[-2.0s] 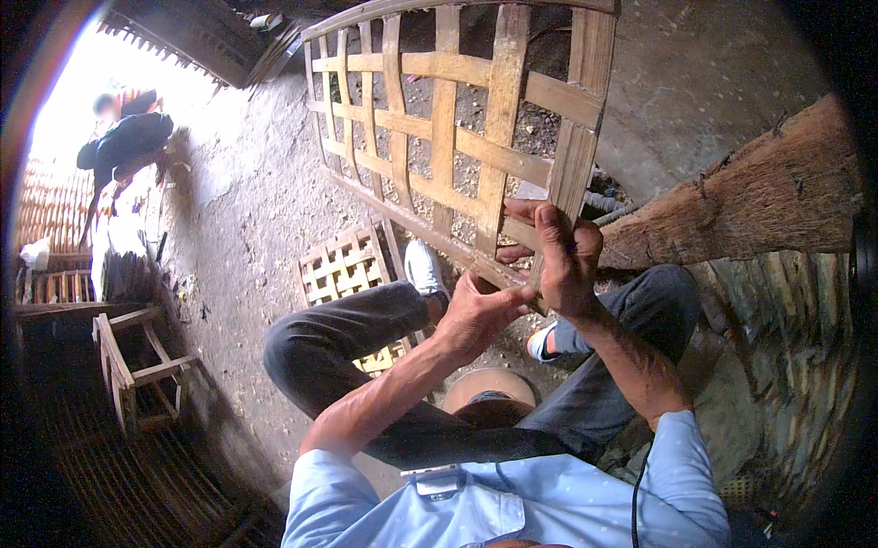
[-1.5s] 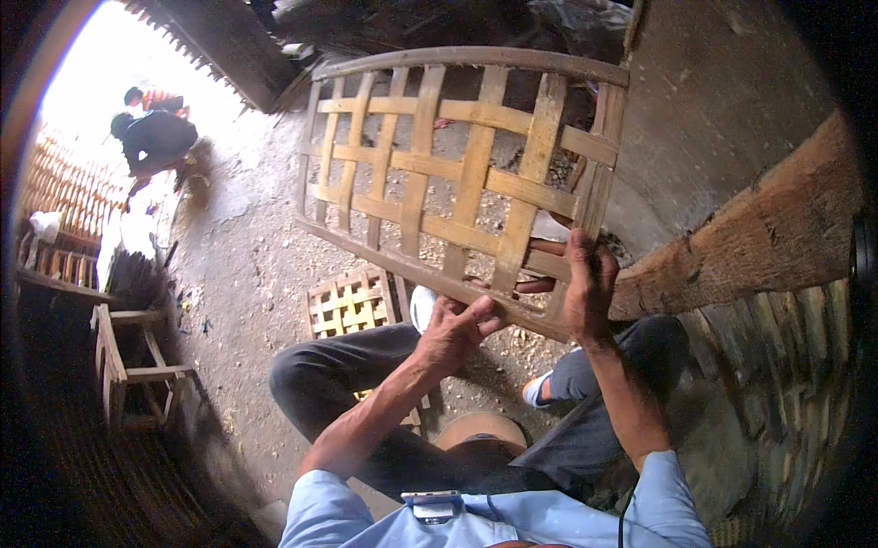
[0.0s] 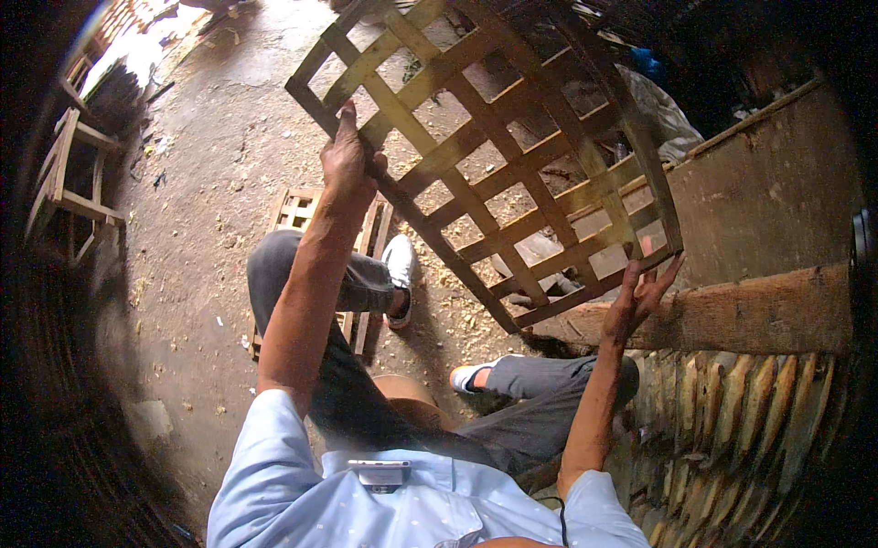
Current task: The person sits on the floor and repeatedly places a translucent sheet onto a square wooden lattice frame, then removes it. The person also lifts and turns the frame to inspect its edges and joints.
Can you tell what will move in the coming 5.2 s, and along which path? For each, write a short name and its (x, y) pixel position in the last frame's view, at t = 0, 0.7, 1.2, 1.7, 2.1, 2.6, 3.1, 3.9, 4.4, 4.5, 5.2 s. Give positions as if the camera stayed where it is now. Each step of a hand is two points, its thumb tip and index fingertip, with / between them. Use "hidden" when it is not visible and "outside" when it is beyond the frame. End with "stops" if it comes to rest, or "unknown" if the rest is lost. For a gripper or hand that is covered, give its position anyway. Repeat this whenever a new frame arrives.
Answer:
large woven bamboo lattice frame: (494, 158) (561, 177) (561, 190) (550, 188) (551, 189) (552, 187) (550, 186) (546, 179) (550, 176) (548, 179) (555, 175)
left hand: (352, 103)/(363, 129) (471, 211)/(480, 213) (489, 229)/(489, 232) (464, 200)/(461, 207) (460, 195)/(462, 200) (464, 194)/(465, 199) (449, 184)/(457, 200) (445, 185)/(451, 195) (443, 183)/(450, 190) (443, 182)/(449, 192) (429, 162)/(445, 166)
right hand: (648, 262)/(683, 253) (648, 273)/(640, 259) (651, 283)/(639, 268) (652, 286)/(640, 270) (655, 284)/(641, 268) (654, 285)/(643, 269) (649, 284)/(634, 268) (647, 289)/(634, 271) (647, 290)/(634, 273) (645, 291)/(634, 273) (649, 295)/(638, 279)

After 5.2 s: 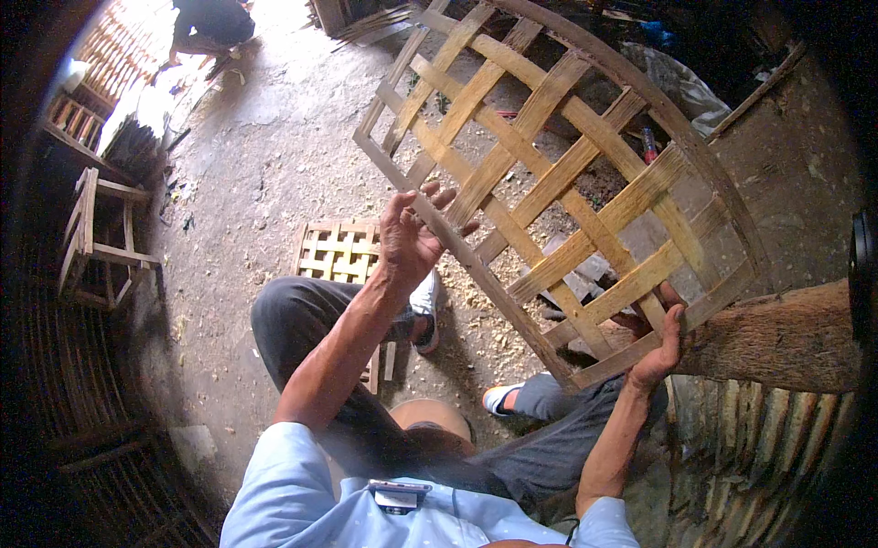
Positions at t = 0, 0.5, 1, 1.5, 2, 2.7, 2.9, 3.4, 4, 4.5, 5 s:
large woven bamboo lattice frame: (556, 185) (551, 185) (553, 182) (546, 177) (537, 173) (539, 159) (549, 161) (551, 161) (538, 167) (546, 167) (551, 169)
left hand: (415, 192)/(437, 191) (419, 194)/(430, 203) (429, 206)/(427, 212) (386, 177)/(406, 184) (368, 171)/(383, 165) (351, 168)/(367, 145) (375, 164)/(392, 135) (374, 168)/(408, 163) (356, 162)/(373, 162) (369, 161)/(406, 168) (416, 187)/(418, 186)

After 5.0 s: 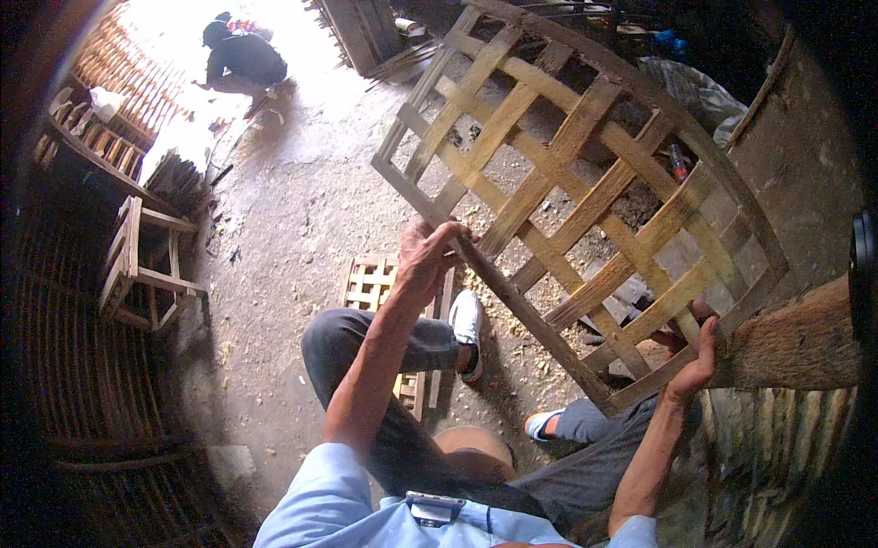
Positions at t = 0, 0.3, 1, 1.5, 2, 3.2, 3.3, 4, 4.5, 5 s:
large woven bamboo lattice frame: (579, 199) (573, 208) (576, 203) (572, 205) (576, 204) (594, 211) (587, 217) (590, 214) stops
left hand: (455, 223)/(457, 222) (470, 235)/(462, 234) (440, 214)/(458, 213) (462, 226)/(469, 224) (473, 238)/(471, 222) (479, 234)/(491, 238) (486, 252)/(489, 252) (496, 262)/(489, 251) (484, 249)/(491, 251) (506, 266)/(503, 252)
right hand: (712, 323)/(701, 309) (703, 329)/(688, 312) (714, 318)/(700, 302) (706, 315)/(693, 298) (710, 316)/(694, 298) (711, 320)/(693, 303) (703, 324)/(684, 307) (701, 324)/(680, 307) (701, 323)/(681, 306) (705, 326)/(691, 308)

